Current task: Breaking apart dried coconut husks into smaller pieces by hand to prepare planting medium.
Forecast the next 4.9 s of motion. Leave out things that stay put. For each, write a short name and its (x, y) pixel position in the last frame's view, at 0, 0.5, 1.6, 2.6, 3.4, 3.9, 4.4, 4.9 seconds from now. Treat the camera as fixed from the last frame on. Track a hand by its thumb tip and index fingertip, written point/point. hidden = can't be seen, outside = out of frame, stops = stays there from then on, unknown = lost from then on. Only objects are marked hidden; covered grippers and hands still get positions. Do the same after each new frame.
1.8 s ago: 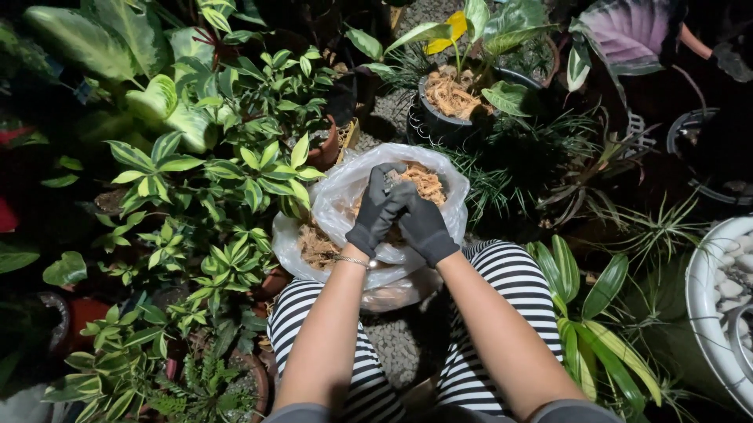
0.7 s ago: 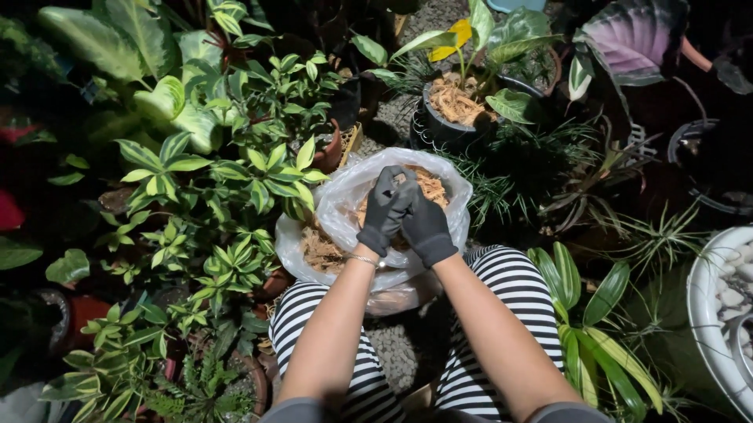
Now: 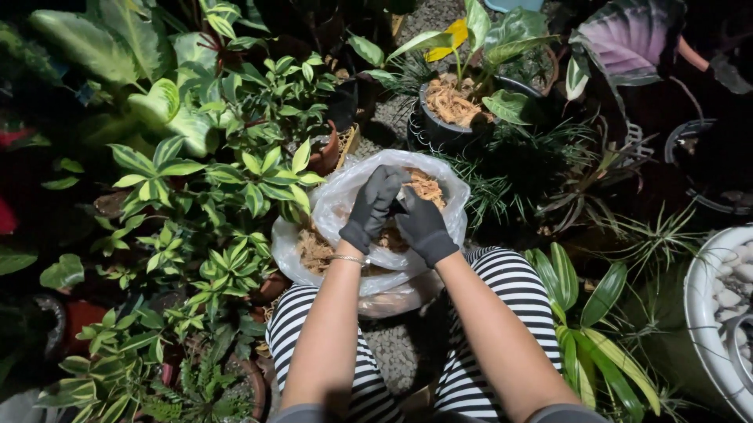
small knife with orange handle: hidden hidden hidden hidden (417, 181) (407, 196) (444, 199) (401, 194)
coconut husk piece: (400, 195) (404, 191) hidden hidden (400, 187) (404, 187) (409, 187) (380, 194)
left hand: (397, 173)/(399, 172) (396, 180)/(399, 164) (398, 174)/(406, 173) (402, 176)/(396, 189) (367, 167)/(388, 187) (402, 186)/(407, 190) (396, 169)/(399, 171) (347, 156)/(383, 174)
right hand: (394, 215)/(403, 184) (400, 206)/(414, 186) (395, 219)/(405, 187) (404, 204)/(415, 190) (401, 203)/(406, 177) (402, 197)/(400, 187) (427, 169)/(425, 174) (406, 208)/(406, 181)

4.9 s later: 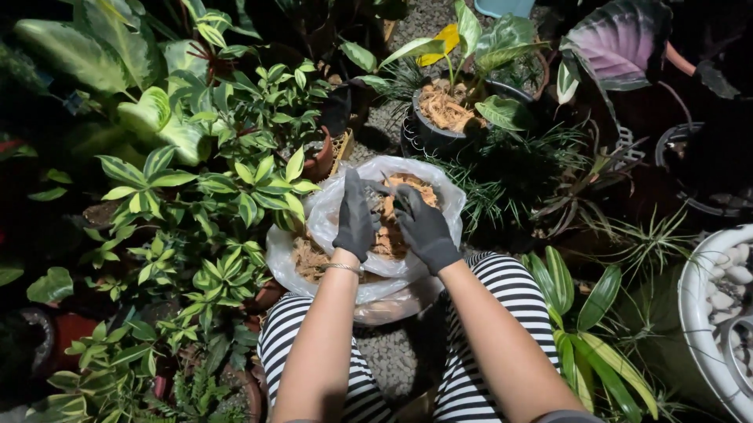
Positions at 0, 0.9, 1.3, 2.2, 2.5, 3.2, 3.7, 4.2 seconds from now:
small knife with orange handle: (398, 202) (391, 199) (394, 200) hidden hidden (435, 227) (415, 183) (399, 199)
coconut husk piece: (376, 202) (385, 189) (390, 192) (392, 190) (393, 193) (397, 200) (396, 188) (390, 185)
left hand: (343, 165)/(379, 182) (377, 176)/(387, 168) (384, 174)/(396, 161) (386, 187)/(394, 181) (396, 200)/(402, 184) (400, 204)/(379, 185) (377, 174)/(384, 172) (384, 187)/(378, 160)
right hand: (403, 216)/(402, 189) (395, 213)/(396, 178) (392, 214)/(398, 174) (395, 226)/(406, 181) (392, 222)/(406, 183) (395, 211)/(422, 179) (404, 199)/(402, 173) (400, 202)/(398, 184)

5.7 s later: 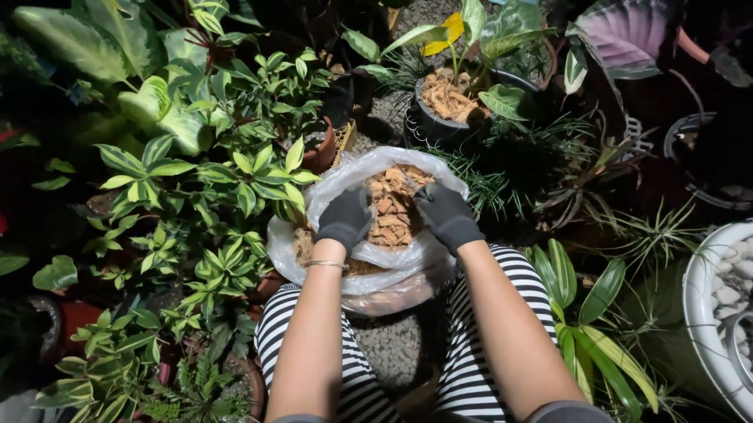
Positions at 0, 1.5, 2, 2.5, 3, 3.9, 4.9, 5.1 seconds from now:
small knife with orange handle: hidden (422, 186) (424, 193) (400, 190) (397, 189) hidden (386, 174) (416, 169)
left hand: (372, 208)/(371, 194) (399, 195)/(404, 156) (393, 175)/(403, 161) (384, 161)/(379, 159) (395, 168)/(395, 161) (404, 168)/(401, 179) (392, 174)/(393, 170) (381, 165)/(392, 169)
right hand: (417, 200)/(424, 205) (407, 191)/(410, 206) (407, 188)/(407, 202) (398, 209)/(406, 174) (391, 205)/(403, 162) (392, 209)/(404, 175) (400, 205)/(415, 165) (399, 192)/(405, 166)

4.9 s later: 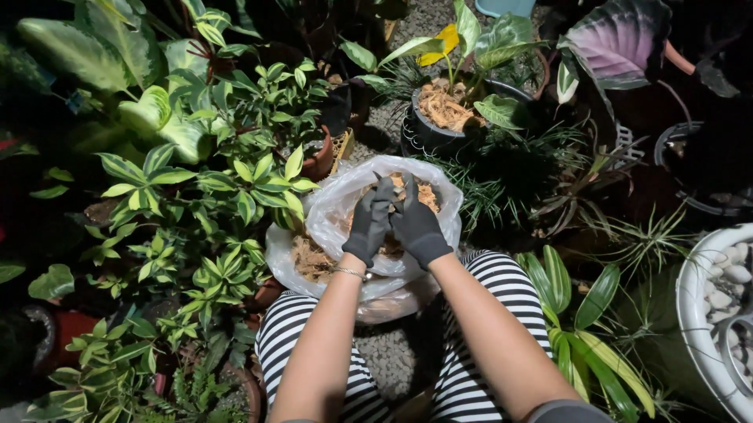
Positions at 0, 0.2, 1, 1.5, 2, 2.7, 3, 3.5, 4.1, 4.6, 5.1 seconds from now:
small knife with orange handle: (382, 183) (412, 178) (414, 183) (394, 202) (393, 201) (396, 202) (398, 199) (383, 205) (386, 202) (387, 206) (393, 208)
coconut husk piece: (397, 186) (394, 191) (387, 195) (380, 203) (382, 190) (388, 194) (391, 186) (382, 189) (391, 189) stops
left hand: (388, 183)/(389, 180) (378, 175)/(389, 179) (380, 214)/(378, 210) (379, 184)/(381, 187) (371, 177)/(370, 180) (389, 179)/(393, 179) (384, 173)/(385, 171) (385, 173)/(386, 170) (379, 160)/(382, 163) (386, 166)/(394, 165) (396, 184)/(391, 165)
right hand: (397, 213)/(411, 174) (395, 200)/(401, 175) (407, 203)/(412, 189) (394, 215)/(389, 191) (402, 199)/(395, 180) (398, 209)/(402, 183) (402, 212)/(397, 189) (381, 218)/(387, 180) (387, 219)/(396, 178) (391, 222)/(397, 185) (386, 219)/(394, 184)

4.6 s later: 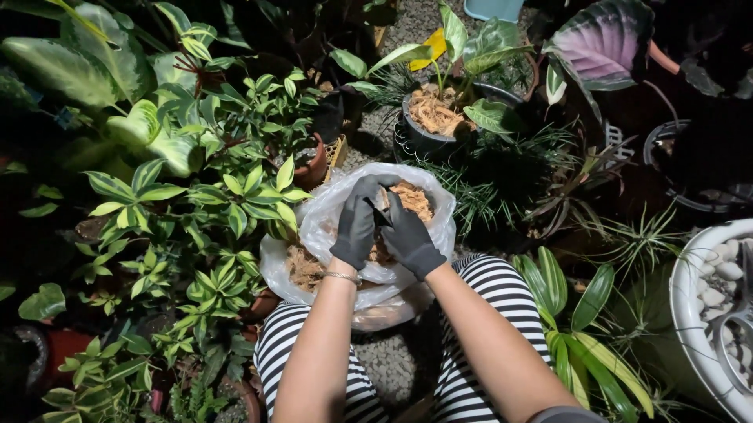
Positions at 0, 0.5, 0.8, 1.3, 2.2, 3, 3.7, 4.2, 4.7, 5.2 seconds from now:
small knife with orange handle: (379, 211) (385, 214) (385, 215) hidden hidden (378, 193) (404, 183) (385, 206) (386, 207) (369, 206)
coconut husk piece: (384, 197) (385, 198) (384, 197) (389, 204) (384, 207) (392, 200) (391, 193) (368, 208) (384, 198) (367, 195)
left hand: (375, 173)/(383, 171) (385, 190)/(381, 171) (368, 176)/(385, 163) (379, 186)/(395, 181) (366, 179)/(395, 199) (383, 183)/(386, 193) (386, 198)/(388, 182) (363, 184)/(370, 180) (368, 186)/(370, 173) (350, 178)/(357, 168)
right hand: (383, 228)/(388, 191) (377, 226)/(385, 189) (383, 225)/(391, 190) (382, 225)/(398, 190) (379, 224)/(385, 222) (387, 214)/(406, 179) (391, 196)/(390, 202) (381, 218)/(383, 192) (384, 200)/(384, 186) (390, 192)/(375, 177)

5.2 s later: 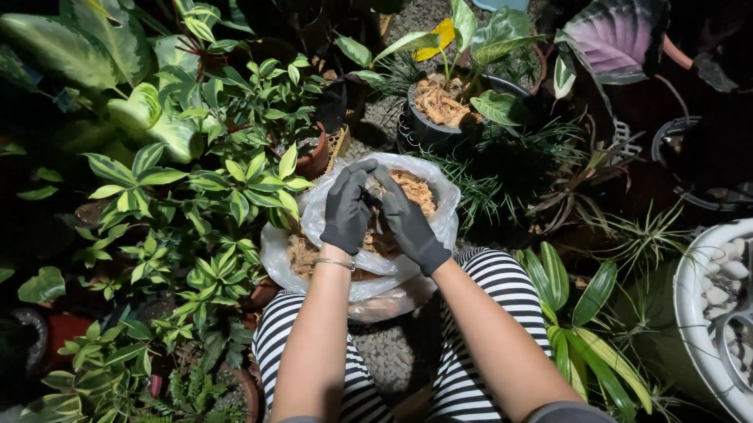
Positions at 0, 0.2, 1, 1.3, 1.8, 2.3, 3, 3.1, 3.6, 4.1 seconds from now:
small knife with orange handle: (375, 197) (375, 194) hidden hidden hidden hidden (379, 196) (377, 197) (391, 184) hidden
coconut husk piece: (373, 186) (373, 182) (373, 183) (372, 185) (370, 189) (381, 197) (383, 202) (382, 204) (380, 194) hidden
left hand: (357, 168)/(364, 159) (360, 167)/(368, 158) (351, 160)/(378, 152) (351, 165)/(382, 158) (348, 170)/(380, 166) (393, 215)/(385, 182) (381, 204)/(384, 191) (377, 203)/(384, 188) (369, 196)/(372, 178) (337, 210)/(314, 181)
right hand: (397, 184)/(382, 168) (381, 197)/(377, 173) (376, 195)/(378, 167) (378, 197)/(379, 169) (375, 201)/(377, 176) (388, 204)/(383, 181) (396, 209)/(385, 189) (396, 210)/(385, 190) (407, 197)/(399, 192) (355, 232)/(361, 214)

